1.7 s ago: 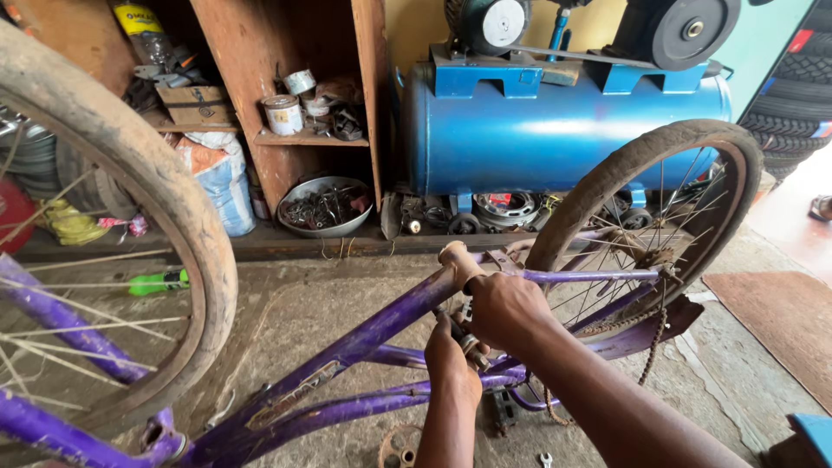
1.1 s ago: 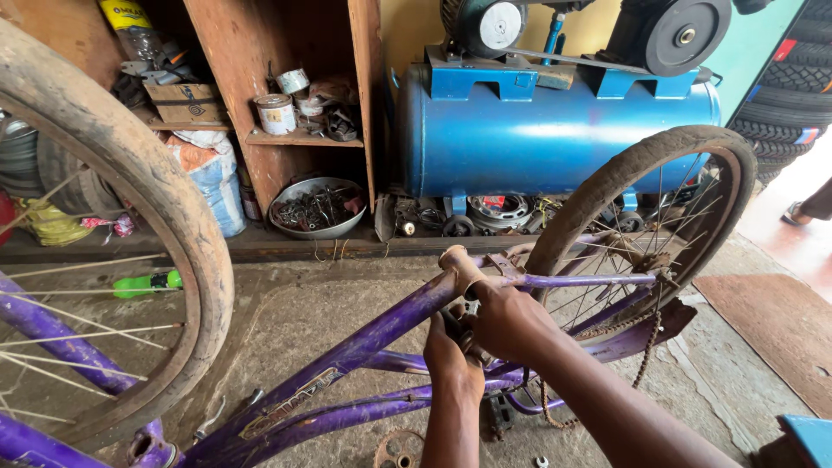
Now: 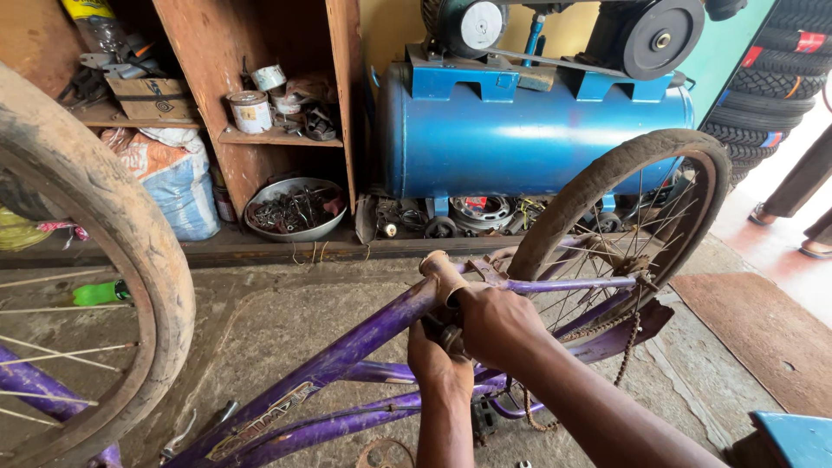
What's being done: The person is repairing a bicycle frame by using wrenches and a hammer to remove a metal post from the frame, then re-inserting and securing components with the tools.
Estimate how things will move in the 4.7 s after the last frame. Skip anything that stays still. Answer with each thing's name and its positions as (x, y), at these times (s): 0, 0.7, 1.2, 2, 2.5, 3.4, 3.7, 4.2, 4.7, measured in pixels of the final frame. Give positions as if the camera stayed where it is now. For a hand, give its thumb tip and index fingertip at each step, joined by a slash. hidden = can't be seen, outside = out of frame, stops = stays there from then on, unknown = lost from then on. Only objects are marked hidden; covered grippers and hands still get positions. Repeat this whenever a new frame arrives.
dark metal axle spindle: (449, 338) (449, 343) (450, 345) (442, 355) (436, 353) (460, 384) (365, 405) outside outside
left hand: (416, 313)/(434, 299) (417, 312)/(440, 294) (415, 319)/(444, 298) (406, 331)/(444, 315) (400, 329)/(435, 317) (424, 346)/(465, 352) (328, 344)/(378, 350) outside outside
right hand: (473, 315)/(468, 311) (478, 327)/(467, 306) (482, 331)/(463, 298) (460, 319)/(469, 313) (457, 322)/(475, 319) (506, 357)/(502, 345) (438, 361)/(434, 374) outside outside

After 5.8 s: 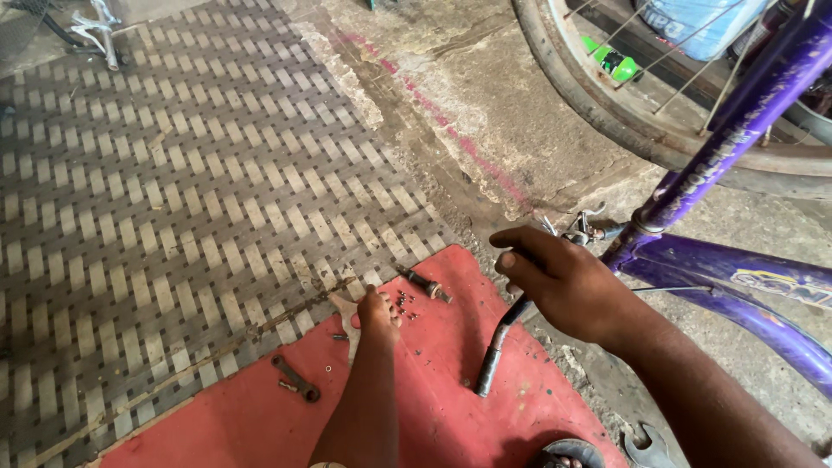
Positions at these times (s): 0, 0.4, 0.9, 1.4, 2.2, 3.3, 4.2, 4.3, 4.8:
large flat double-ended wrench: (646, 448) (646, 448) (646, 448) (646, 448) outside hidden outside outside outside
left hand: (371, 283)/(389, 290) (422, 243)/(436, 252) outside outside outside outside outside outside outside
right hand: (504, 260)/(498, 242) (583, 234)/(571, 211) outside outside outside outside outside outside outside

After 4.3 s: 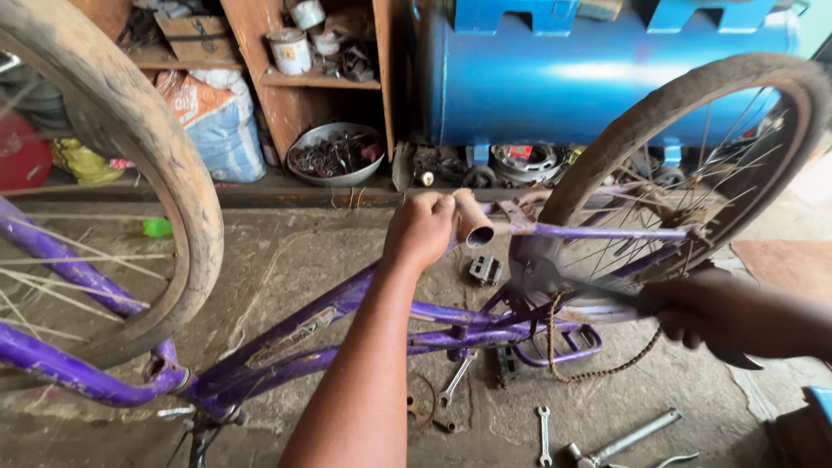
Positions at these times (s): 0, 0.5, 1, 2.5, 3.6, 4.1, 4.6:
large flat double-ended wrench: (624, 302) (549, 244) (548, 215) (430, 221) (426, 289) (467, 282) (468, 281)
metal-handled claw hammer: (628, 438) (628, 438) (628, 438) (628, 438) (558, 357) (475, 98) (381, 94)
left hand: (454, 196)/(449, 203) (492, 243)/(447, 207) (491, 248)/(447, 212) (473, 222)/(459, 219) (428, 260)/(443, 260) (446, 263)/(458, 248) (442, 252)/(452, 250)
right hand: (659, 320)/(641, 313) (532, 257)/(530, 185) (542, 233)/(558, 153) (543, 334)/(562, 337) (570, 354)/(564, 346) (511, 124)/(489, 94) (356, 161)/(323, 167)

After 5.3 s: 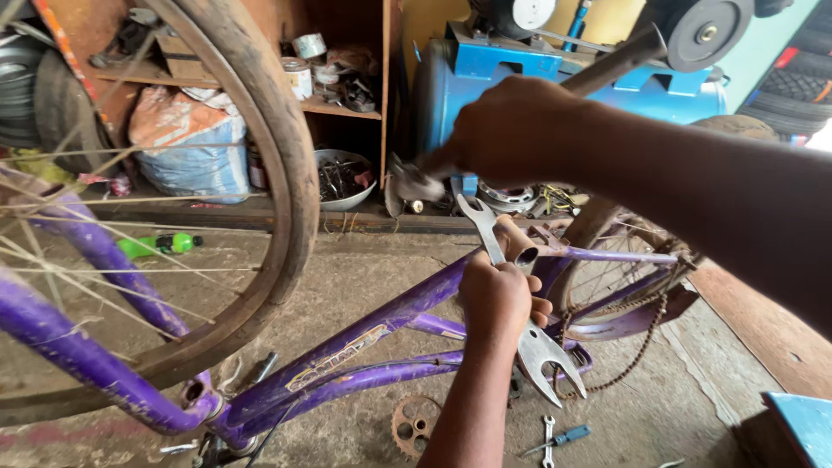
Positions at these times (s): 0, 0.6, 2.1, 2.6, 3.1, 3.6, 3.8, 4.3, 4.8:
large flat double-ended wrench: (515, 292) (519, 293) (513, 295) (513, 297) (507, 296) (509, 296) (511, 298) (523, 293) (531, 298)
metal-handled claw hammer: (526, 114) (543, 120) (493, 96) (504, 128) (512, 115) (506, 129) (488, 145) (587, 70) (622, 131)
left hand: (502, 266)/(507, 261) (508, 265)/(513, 262) (503, 266)/(511, 263) (503, 266)/(507, 264) (499, 266)/(505, 264) (502, 267)/(509, 262) (504, 267)/(509, 258) (512, 268)/(519, 263) (524, 269)/(528, 265)
right hand: (467, 165)/(432, 175) (481, 171)/(445, 190) (419, 135)/(386, 125) (452, 178)/(410, 176) (444, 164)/(415, 153) (448, 156)/(410, 150) (444, 180)/(435, 182) (470, 118)/(425, 93) (521, 179)/(467, 176)

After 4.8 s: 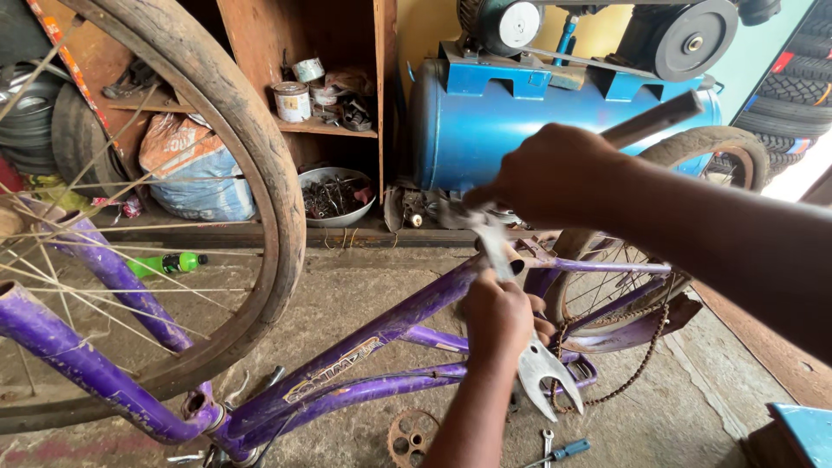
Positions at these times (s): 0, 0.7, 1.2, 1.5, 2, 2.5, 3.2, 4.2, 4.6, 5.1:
large flat double-ended wrench: (517, 312) (506, 312) (509, 311) (510, 310) (510, 305) (545, 272) (642, 283) (564, 266) stops
metal-handled claw hammer: (572, 156) (544, 138) (521, 163) (540, 149) (523, 151) (578, 231) (681, 271) (592, 252) stops
left hand: (509, 283)/(514, 280) (487, 286)/(491, 278) (493, 286)/(491, 277) (495, 285)/(502, 284) (497, 285)/(504, 279) (543, 247)/(527, 211) (516, 246)/(500, 237) (476, 227)/(472, 245) (465, 229)/(465, 237) (462, 233)/(461, 242)
right hand: (498, 199)/(449, 197) (467, 184)/(426, 165) (475, 215)/(454, 221) (489, 199)/(475, 207) (468, 193)/(433, 183) (539, 218)/(546, 232) (649, 249)/(656, 232) (566, 244)/(574, 238) stops

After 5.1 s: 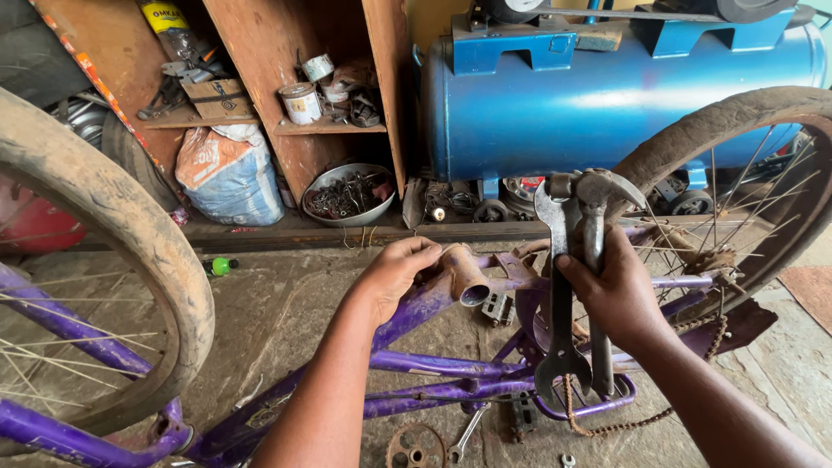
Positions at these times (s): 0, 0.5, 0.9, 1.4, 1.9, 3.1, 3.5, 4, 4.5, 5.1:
left hand: (441, 245)/(445, 253) (450, 237)/(451, 242) (450, 240)/(460, 243) (458, 235)/(454, 246) (456, 234)/(453, 245) (461, 232)/(450, 244) (465, 232)/(452, 241) stops

